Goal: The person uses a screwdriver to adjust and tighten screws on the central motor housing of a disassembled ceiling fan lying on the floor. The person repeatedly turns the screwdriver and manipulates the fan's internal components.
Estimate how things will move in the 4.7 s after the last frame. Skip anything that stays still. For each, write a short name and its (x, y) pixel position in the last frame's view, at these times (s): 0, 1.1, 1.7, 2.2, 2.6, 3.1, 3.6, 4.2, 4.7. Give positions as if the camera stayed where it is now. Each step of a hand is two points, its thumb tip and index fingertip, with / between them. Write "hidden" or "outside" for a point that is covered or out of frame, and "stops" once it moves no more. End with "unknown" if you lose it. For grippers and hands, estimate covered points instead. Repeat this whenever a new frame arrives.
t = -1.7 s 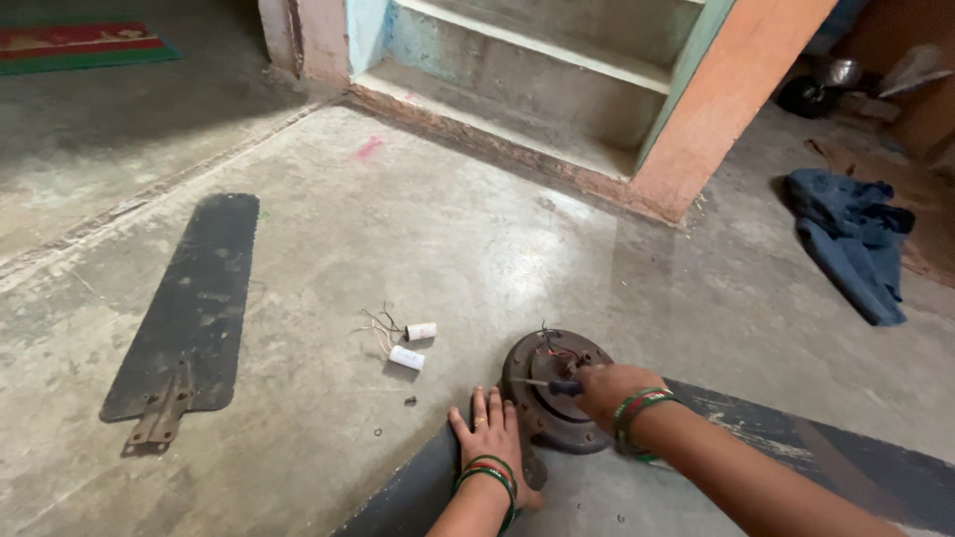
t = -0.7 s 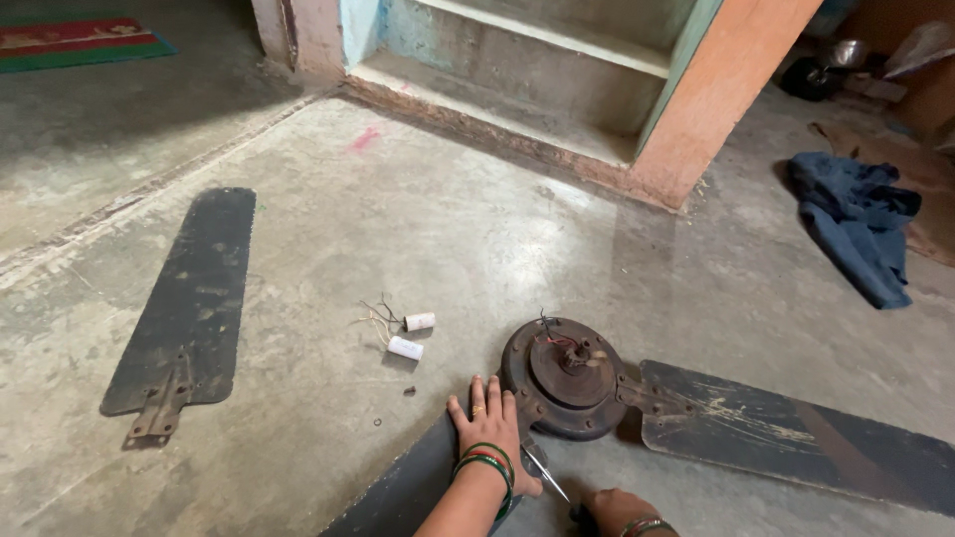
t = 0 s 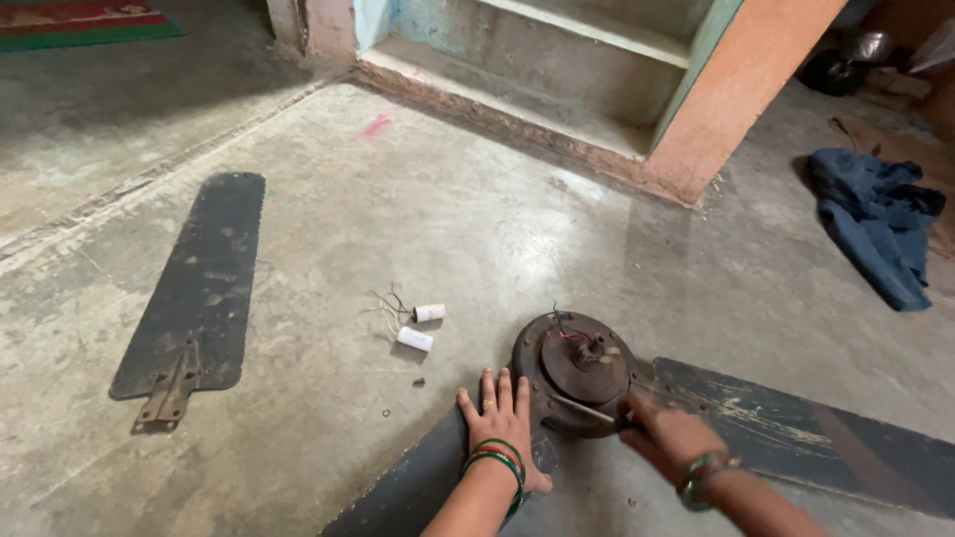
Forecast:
dark-handled screwdriver: (609, 418) (592, 384) (602, 395) (588, 392) (570, 397) (583, 396) stops
right hand: (625, 436)/(627, 416) (597, 386)/(604, 388) (606, 392)/(627, 407) (594, 389)/(601, 390) (594, 402)/(598, 389) (591, 402)/(597, 380) (590, 394)/(602, 374) (588, 396)/(615, 382) (589, 397)/(619, 385)

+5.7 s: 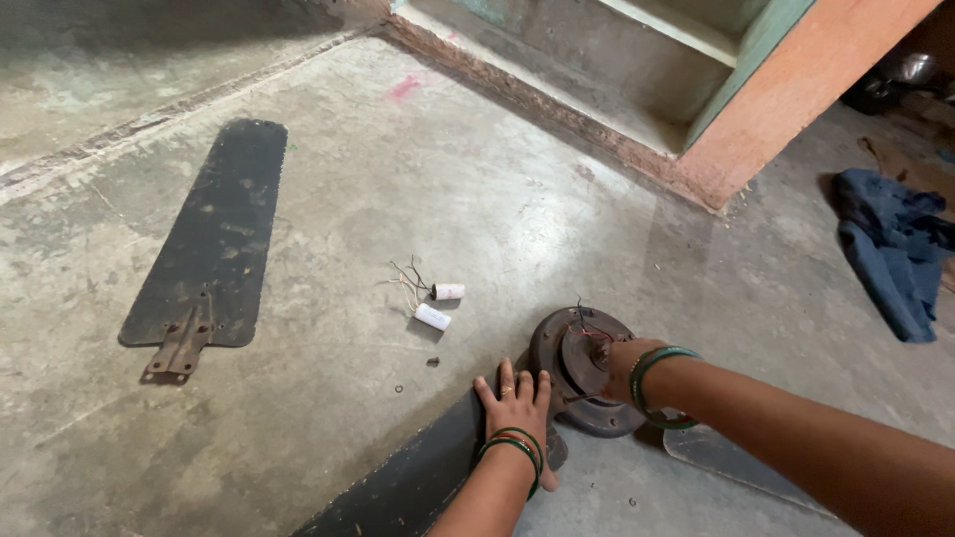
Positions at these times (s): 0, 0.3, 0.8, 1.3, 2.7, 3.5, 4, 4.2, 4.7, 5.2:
dark-handled screwdriver: (598, 394) (603, 394) (611, 393) (602, 390) (572, 386) (586, 402) (622, 405) (627, 405) (589, 513) (593, 520)
right hand: (602, 396)/(628, 384) (612, 400)/(627, 379) (613, 395)/(639, 395) (605, 394)/(625, 378) (592, 387)/(598, 387) (613, 395)/(617, 391) (623, 397)/(638, 385) (638, 391)/(637, 382) (599, 512)/(597, 502) (564, 394)/(574, 392)

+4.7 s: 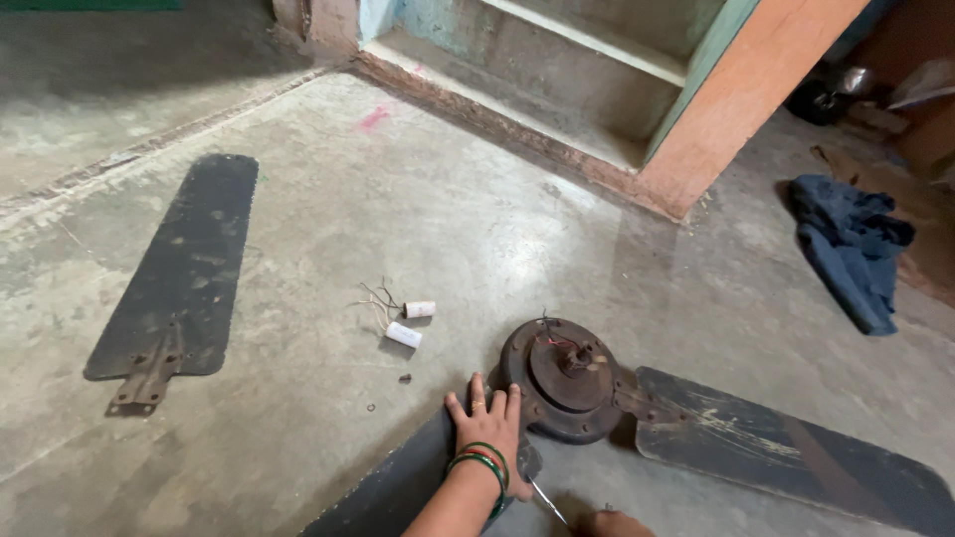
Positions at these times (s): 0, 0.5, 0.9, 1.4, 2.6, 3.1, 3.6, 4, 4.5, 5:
dark-handled screwdriver: (569, 525) (565, 528) (565, 528) (565, 528) (592, 430) (589, 415) (594, 401) (589, 401) (571, 407) (569, 393)
right hand: (580, 524)/(579, 514) (536, 405)/(546, 403) (538, 409)/(539, 407) (554, 425)/(564, 419) (597, 444)/(589, 429) (602, 423)/(606, 425) (607, 407)/(612, 407) (602, 403)/(607, 405) (592, 415)/(589, 400) (589, 397)/(591, 392)

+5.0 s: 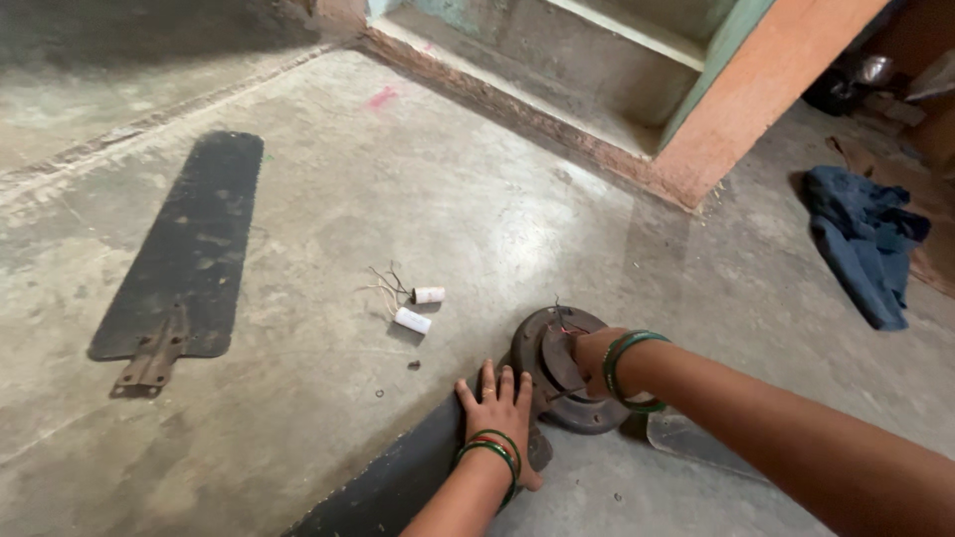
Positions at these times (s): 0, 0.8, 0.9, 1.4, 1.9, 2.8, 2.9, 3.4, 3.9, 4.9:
dark-handled screwdriver: (582, 386) (601, 523) (583, 522) (571, 525) stops
left hand: (532, 492)/(520, 373) (532, 486)/(522, 369) (530, 486)/(522, 370) (532, 486)/(521, 369) (531, 490)/(523, 371) (532, 488)/(529, 367) (533, 491)/(532, 363) (533, 484)/(530, 355) stops
right hand: (600, 389)/(602, 384) (616, 512)/(615, 502) (593, 515)/(590, 488) (548, 393)/(555, 394) (549, 405)/(543, 394) (555, 407)/(543, 393) (557, 411)/(548, 399) (560, 397)/(560, 399) (553, 397)/(553, 387) (549, 401)/(557, 398)

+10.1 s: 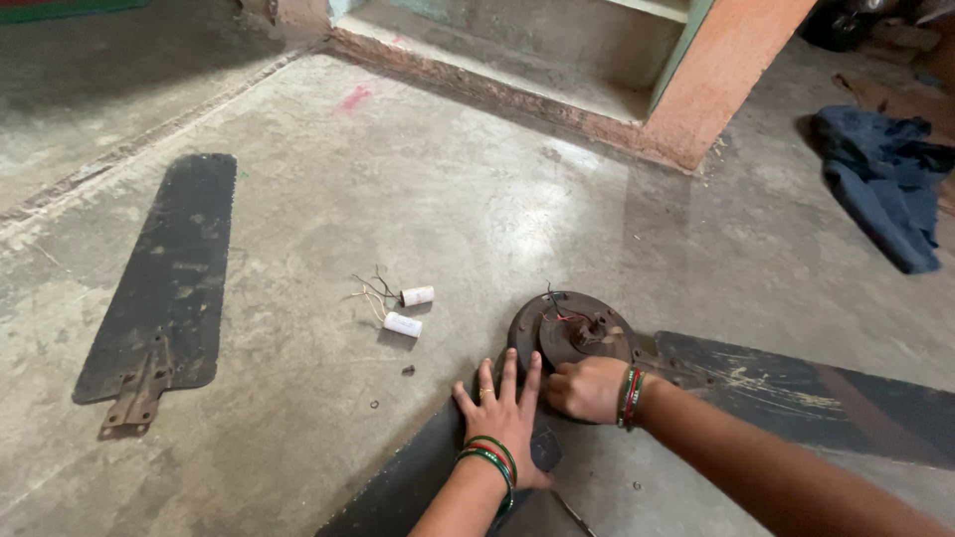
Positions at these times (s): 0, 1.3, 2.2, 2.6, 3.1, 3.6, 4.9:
small metal screw: (546, 391) (549, 388) (545, 386) (546, 388) (547, 387) (554, 370) (646, 456)
left hand: (546, 489)/(531, 353) (546, 489)/(529, 354) (550, 490)/(528, 354) (547, 488)/(527, 354) (551, 488)/(526, 354) (550, 490)/(526, 355) (656, 446)/(655, 440)
right hand: (567, 405)/(560, 396) (564, 401)/(566, 396) (561, 403)/(554, 388) (562, 402)/(564, 395) (553, 396)/(557, 390) (571, 390)/(561, 378) (646, 462)/(643, 451)

